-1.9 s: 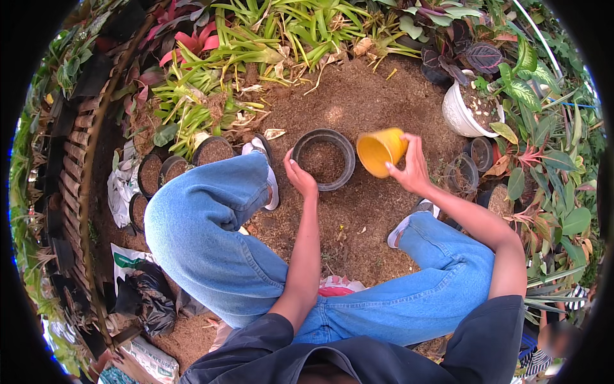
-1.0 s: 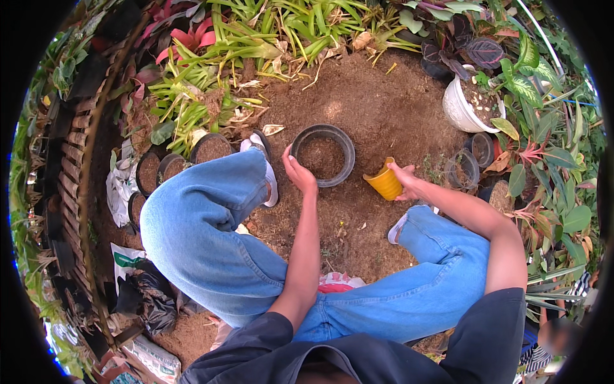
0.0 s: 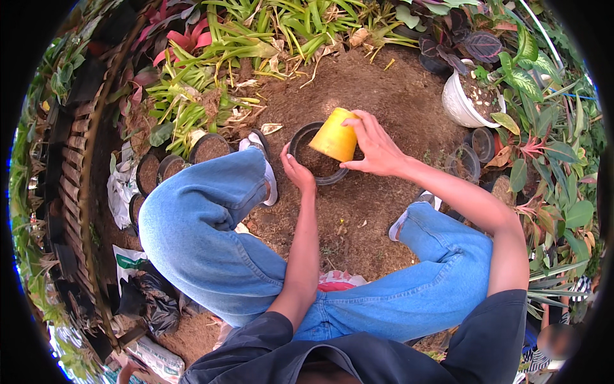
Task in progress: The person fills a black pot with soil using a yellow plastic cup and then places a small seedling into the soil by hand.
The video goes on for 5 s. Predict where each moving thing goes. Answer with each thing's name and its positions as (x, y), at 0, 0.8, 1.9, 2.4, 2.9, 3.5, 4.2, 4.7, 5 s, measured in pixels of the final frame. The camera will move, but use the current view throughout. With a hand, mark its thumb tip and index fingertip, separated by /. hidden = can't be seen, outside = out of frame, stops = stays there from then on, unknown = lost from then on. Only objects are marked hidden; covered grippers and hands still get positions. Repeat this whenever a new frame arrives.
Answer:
yellow plastic cup: (336, 135) (404, 115) (401, 169) (402, 166) (358, 132) (326, 131) (396, 185) (387, 180) (392, 175)
right hand: (347, 162)/(346, 122) (401, 129)/(424, 107) (397, 167)/(417, 156) (406, 161)/(408, 159) (375, 132)/(375, 121) (348, 158)/(332, 129) (395, 179)/(418, 173) (387, 164)/(410, 167) (400, 173)/(408, 170)

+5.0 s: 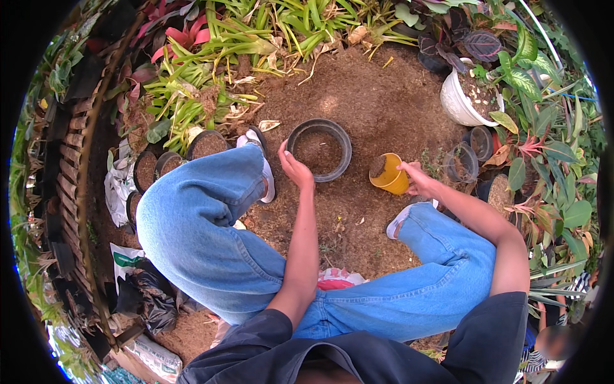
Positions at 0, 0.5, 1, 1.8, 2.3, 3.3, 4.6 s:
yellow plastic cup: (390, 173) (355, 134) (326, 132) (385, 190) (381, 177) (358, 140) (390, 173)
right hand: (398, 170)/(405, 168) (368, 138)/(376, 113) (347, 159)/(332, 137) (382, 178)/(402, 177) (386, 154)/(403, 166) (371, 143)/(382, 118) (390, 178)/(404, 153)

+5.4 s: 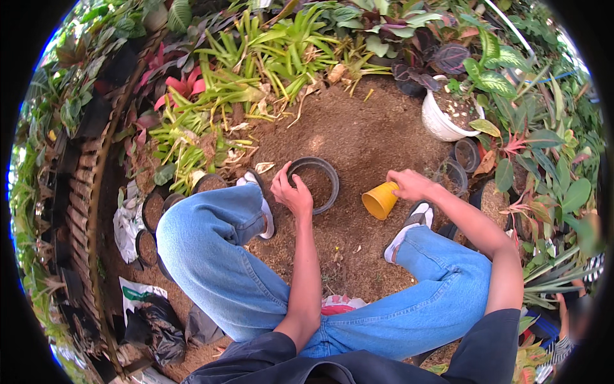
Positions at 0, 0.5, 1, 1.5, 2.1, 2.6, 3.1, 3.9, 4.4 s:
yellow plastic cup: (381, 200) (400, 198) stops
tangle of thin green seedlings: (434, 175) (434, 175) (432, 185) (429, 186) (423, 180) stops
left hand: (294, 177)/(288, 164) (400, 171)/(403, 162) (430, 181)/(425, 178) (429, 176)/(427, 175) (425, 158)/(425, 158) (420, 154)/(417, 155) (419, 161)/(417, 162) (415, 163)/(413, 163) (415, 164)/(413, 164)
right hand: (395, 195)/(393, 183) (456, 179)/(456, 172) (439, 193)/(439, 180) (442, 189)/(439, 184) (443, 190)/(444, 190) (441, 189)/(440, 188) (435, 185)/(435, 185) (436, 189)/(437, 186) (442, 186)/(440, 185)

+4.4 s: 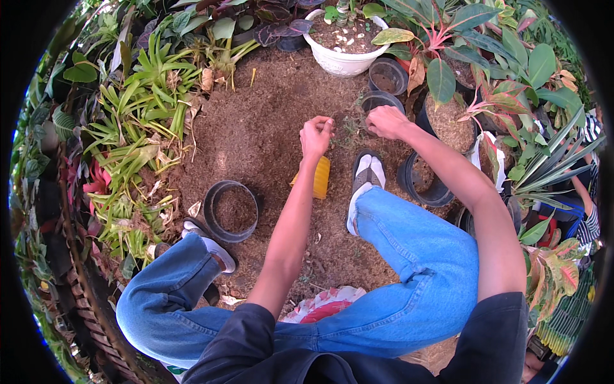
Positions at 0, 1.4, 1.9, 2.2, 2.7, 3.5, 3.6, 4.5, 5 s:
left hand: (331, 121)/(330, 122) (336, 121)/(336, 122) (337, 123)/(336, 123) (340, 123)/(338, 124) (337, 128)/(335, 129) (328, 121)/(327, 123) (328, 121)/(327, 123) (329, 120)/(327, 122) (303, 102)/(299, 101)
right hand: (375, 128)/(373, 126) (359, 132)/(359, 132) (355, 136)/(353, 133) (352, 137)/(351, 134) (364, 117)/(365, 115) (362, 113)/(369, 108) (358, 105)/(367, 106) (365, 91)/(369, 97) (359, 92)/(363, 79)

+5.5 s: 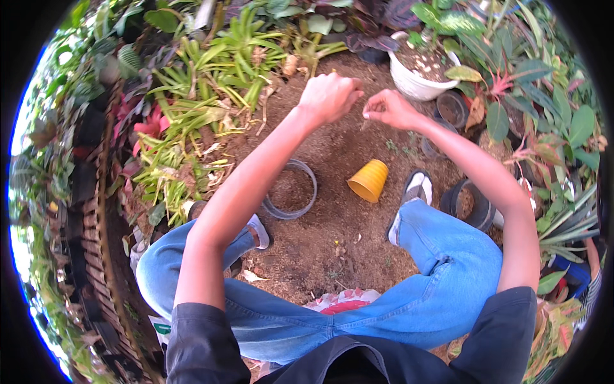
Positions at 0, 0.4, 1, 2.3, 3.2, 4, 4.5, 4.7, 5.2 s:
yellow plastic cup: (368, 180) (368, 180) (368, 180) (368, 180) (368, 180) (368, 180) (368, 180) (368, 180) (381, 156)
small green seedling: (366, 122) (334, 132) (294, 179) (269, 177) (271, 180) (269, 182) (271, 180) (269, 181) (267, 183)
left hand: (360, 93)/(354, 88) (227, 103)/(230, 102) (265, 188)/(267, 180) (265, 190)/(265, 182) stops
right hand: (366, 116)/(366, 114) (331, 125)/(330, 122) (296, 172)/(295, 170) (296, 186)/(296, 184) (298, 185)/(297, 184) (298, 189)/(296, 182) (341, 155)/(341, 133) (374, 183)/(373, 151) (378, 162)/(402, 145)

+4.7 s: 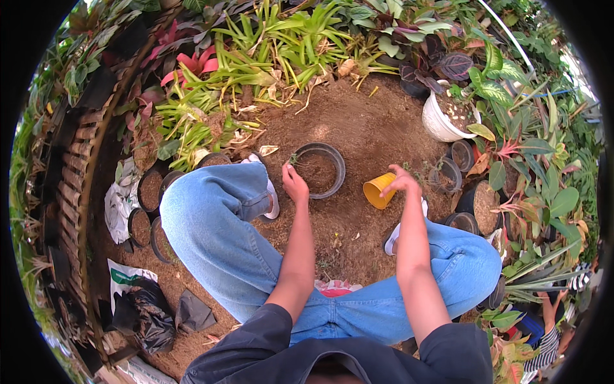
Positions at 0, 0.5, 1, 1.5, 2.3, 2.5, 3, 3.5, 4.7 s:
yellow plastic cup: (380, 190) (397, 173) (382, 177) (390, 166) (331, 142) (321, 141) (319, 137) (408, 164) (375, 149)
right hand: (383, 193)/(388, 167) (390, 177)/(413, 170) (372, 180)/(396, 172) (395, 171)/(398, 166) (337, 165)/(350, 121) (336, 166)/(337, 119) (336, 157)/(336, 117) (396, 166)/(430, 170) (383, 157)/(394, 145)

